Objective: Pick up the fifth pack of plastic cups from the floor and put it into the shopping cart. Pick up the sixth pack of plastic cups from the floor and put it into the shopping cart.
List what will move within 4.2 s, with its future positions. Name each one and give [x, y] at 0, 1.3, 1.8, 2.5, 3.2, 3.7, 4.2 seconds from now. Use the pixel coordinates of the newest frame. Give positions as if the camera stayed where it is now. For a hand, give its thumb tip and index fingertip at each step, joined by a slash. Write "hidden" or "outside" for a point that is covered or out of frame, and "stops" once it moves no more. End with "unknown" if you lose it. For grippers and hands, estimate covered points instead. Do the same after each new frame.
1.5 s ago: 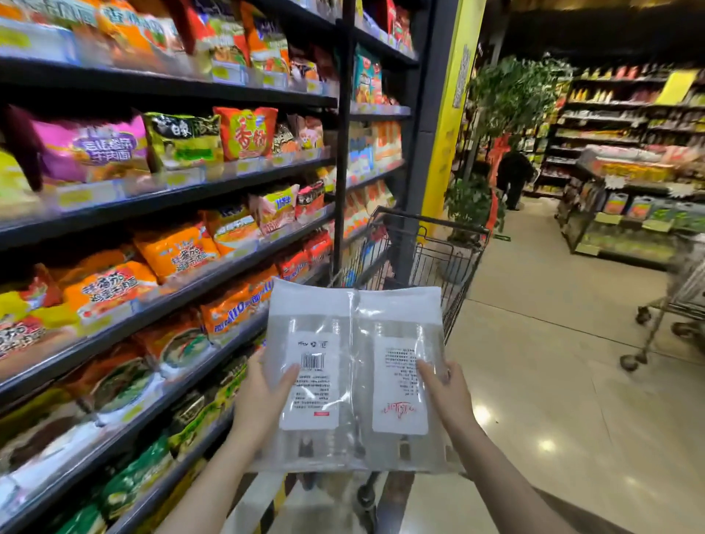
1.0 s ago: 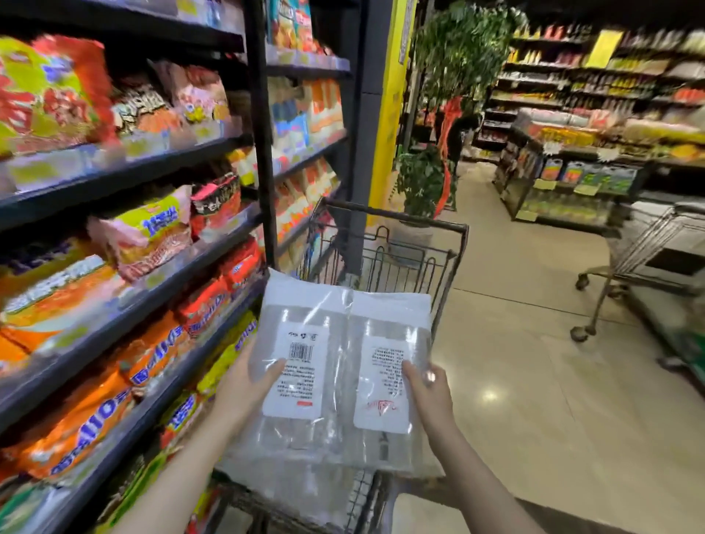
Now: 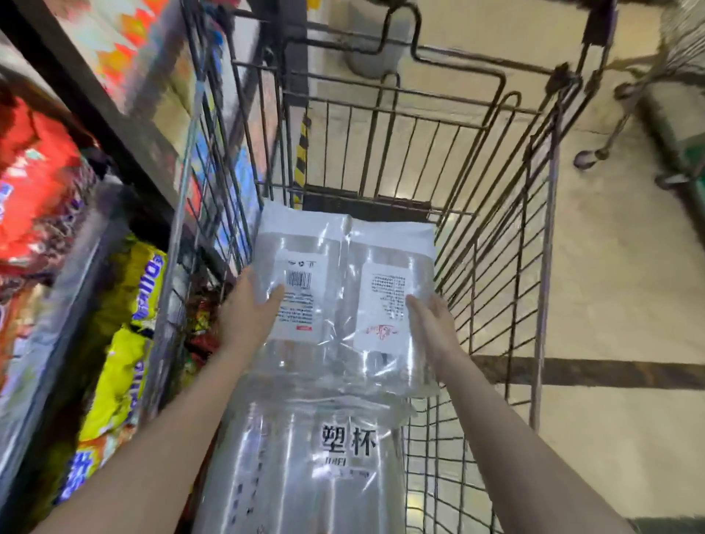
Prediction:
clear pack of plastic cups: [342, 299] [337, 313] [362, 319] [362, 319] hidden hidden hidden
left hand: [279, 286]/[255, 268] [273, 290]/[253, 265] [167, 494]/[97, 403] unknown
right hand: [408, 298]/[418, 291] [404, 290]/[425, 251] [491, 420]/[492, 279] unknown

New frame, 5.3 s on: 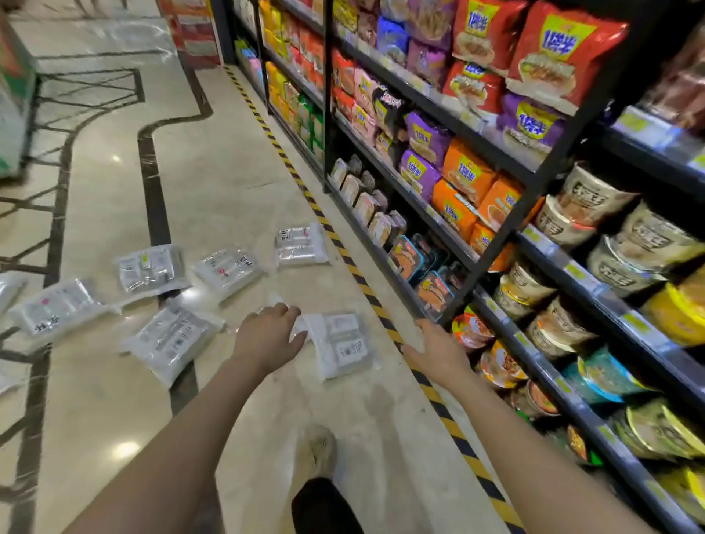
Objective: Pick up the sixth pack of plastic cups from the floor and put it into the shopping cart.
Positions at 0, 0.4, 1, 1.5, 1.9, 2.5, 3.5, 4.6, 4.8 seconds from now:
clear pack of plastic cups: [339, 344] [339, 344] [339, 344] [339, 344] [340, 342] [342, 340] [382, 217] hidden hidden
left hand: [306, 326]/[298, 305] [316, 246]/[314, 236] [336, 252]/[340, 248] [337, 299]/[340, 295] [343, 320]/[343, 308] [346, 316]/[344, 302] [378, 179]/[400, 156] outside unknown
right hand: [400, 341]/[414, 317] [378, 275]/[390, 266] [364, 289]/[378, 292] [355, 328]/[367, 333] [353, 350]/[368, 362] [356, 349]/[371, 365] [404, 249]/[441, 269] unknown

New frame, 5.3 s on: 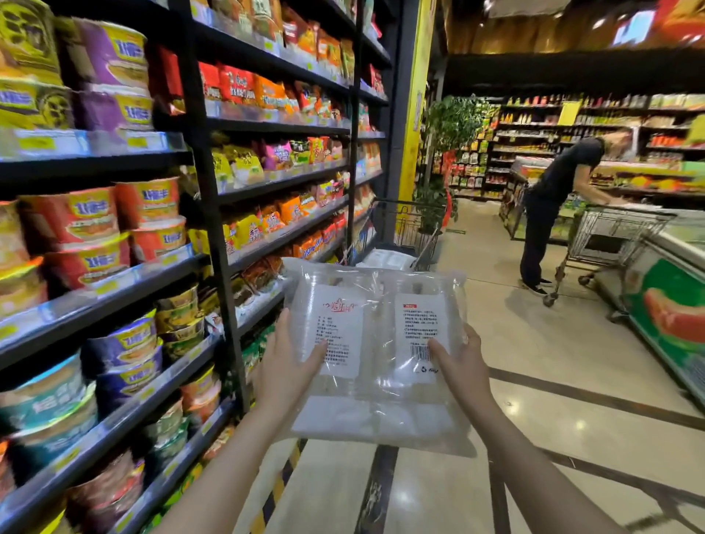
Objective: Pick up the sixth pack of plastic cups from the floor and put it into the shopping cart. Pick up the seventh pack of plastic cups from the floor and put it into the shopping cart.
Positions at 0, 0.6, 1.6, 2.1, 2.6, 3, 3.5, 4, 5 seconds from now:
clear pack of plastic cups: [377, 352] [389, 249] [379, 238] [380, 254] [376, 270] [375, 273] [375, 261] [379, 249] hidden
left hand: [324, 337]/[283, 304] [361, 247]/[340, 229] [364, 239]/[352, 233] [366, 253]/[357, 250] [362, 269]/[354, 265] [362, 270]/[355, 267] [366, 259]/[360, 256] [398, 234]/[399, 234] [532, 293]/[545, 297]
right hand: [430, 339]/[458, 321] [419, 251]/[436, 245] [398, 243]/[410, 245] [393, 255]/[407, 260] [389, 271]/[401, 277] [390, 276]/[400, 280] [394, 262]/[404, 263] [422, 240]/[429, 240] [509, 332]/[523, 346]

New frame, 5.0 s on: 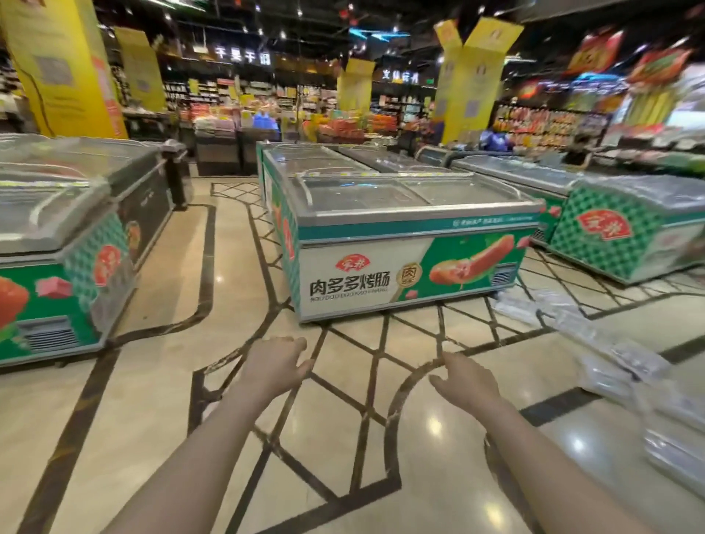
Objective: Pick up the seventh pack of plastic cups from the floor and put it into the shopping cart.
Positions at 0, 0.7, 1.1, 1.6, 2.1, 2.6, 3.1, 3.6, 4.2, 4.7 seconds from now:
left hand: [316, 354]/[304, 344] [478, 283]/[473, 280] [486, 254]/[481, 253] [516, 240]/[510, 240] [524, 233]/[519, 235] [533, 240]/[528, 241] [530, 259]/[526, 260] [513, 296]/[508, 295] [511, 301]/[501, 299] [518, 290]/[510, 288]
right hand: [430, 371]/[436, 360] [546, 314]/[553, 314] [539, 272]/[545, 273] [560, 257]/[564, 260] [564, 245]/[567, 248] [566, 247]/[568, 251] [560, 268]/[562, 271] [536, 304]/[542, 307] [531, 303]/[536, 314] [541, 298]/[546, 303]

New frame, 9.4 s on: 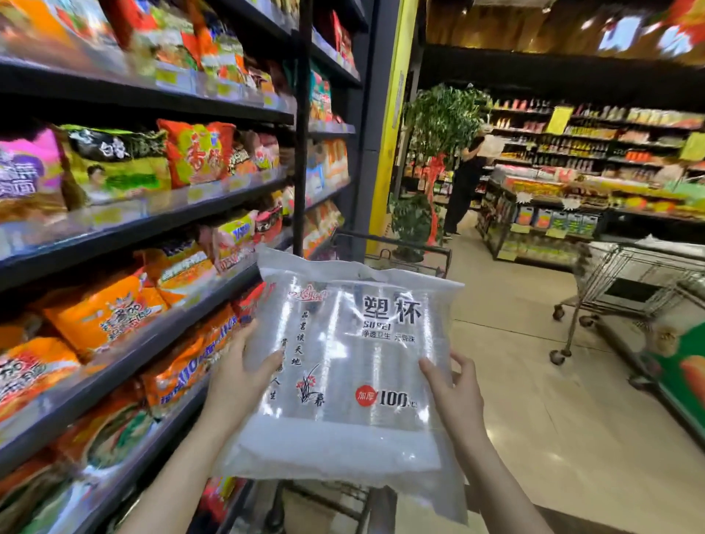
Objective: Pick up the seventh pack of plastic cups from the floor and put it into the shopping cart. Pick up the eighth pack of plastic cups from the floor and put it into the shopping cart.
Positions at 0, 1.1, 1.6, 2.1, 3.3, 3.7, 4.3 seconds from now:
clear pack of plastic cups: [350, 374] [355, 306] [359, 322] [358, 331] [361, 324] [361, 324] hidden
left hand: [290, 353]/[262, 322] [328, 298]/[321, 289] [333, 312]/[329, 305] [336, 317]/[328, 310] [398, 312]/[398, 310] [507, 420]/[510, 413] unknown
right hand: [421, 358]/[442, 348] [386, 301]/[400, 304] [387, 315]/[398, 321] [386, 324]/[397, 331] [450, 346]/[467, 348] outside unknown

